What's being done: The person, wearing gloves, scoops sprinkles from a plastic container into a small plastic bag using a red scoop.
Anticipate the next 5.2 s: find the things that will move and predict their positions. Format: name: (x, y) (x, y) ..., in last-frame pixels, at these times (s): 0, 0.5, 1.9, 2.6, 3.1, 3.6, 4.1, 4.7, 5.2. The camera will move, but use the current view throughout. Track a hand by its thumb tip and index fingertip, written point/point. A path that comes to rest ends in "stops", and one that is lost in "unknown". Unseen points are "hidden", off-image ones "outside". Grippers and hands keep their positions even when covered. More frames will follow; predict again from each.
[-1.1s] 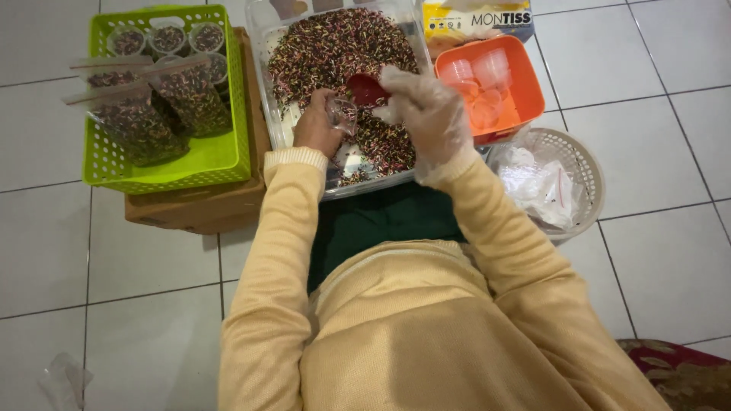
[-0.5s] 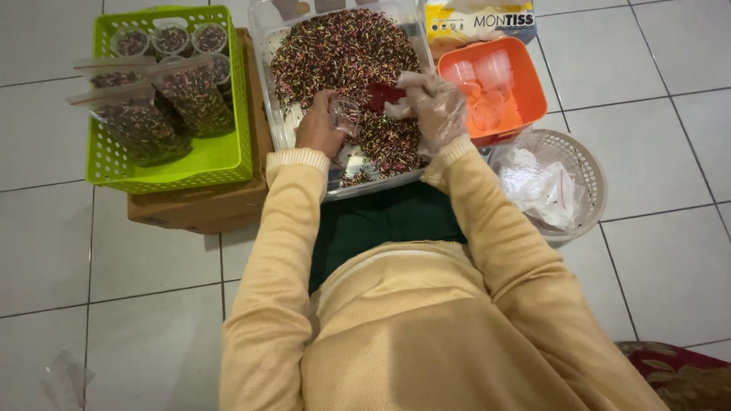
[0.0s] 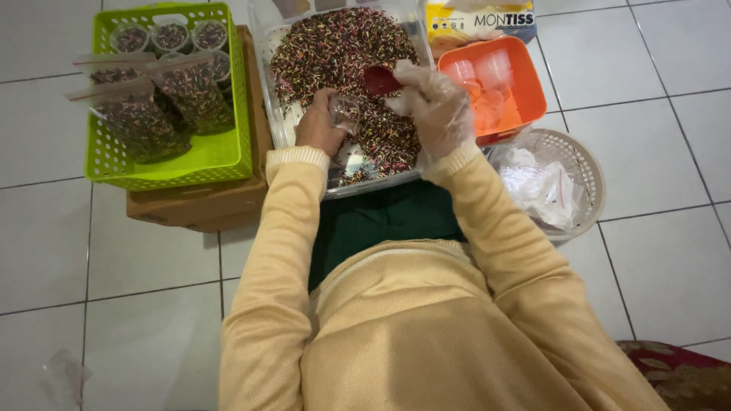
red scoop: (383, 80) (386, 87) (398, 86) (361, 84) (383, 97) (366, 85) (382, 97) (386, 87) (369, 83)
right hand: (405, 80)/(399, 77) (419, 77)/(407, 77) (408, 86)/(401, 77) (394, 88)/(383, 79) (399, 88)/(390, 78) (394, 85)/(383, 77) (399, 85)/(394, 77) stops

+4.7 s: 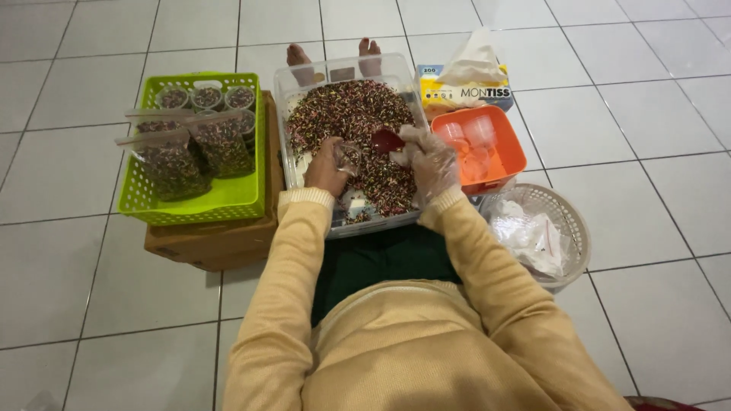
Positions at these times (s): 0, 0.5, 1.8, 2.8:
red scoop: (387, 142) (373, 137) (385, 150) (380, 152)

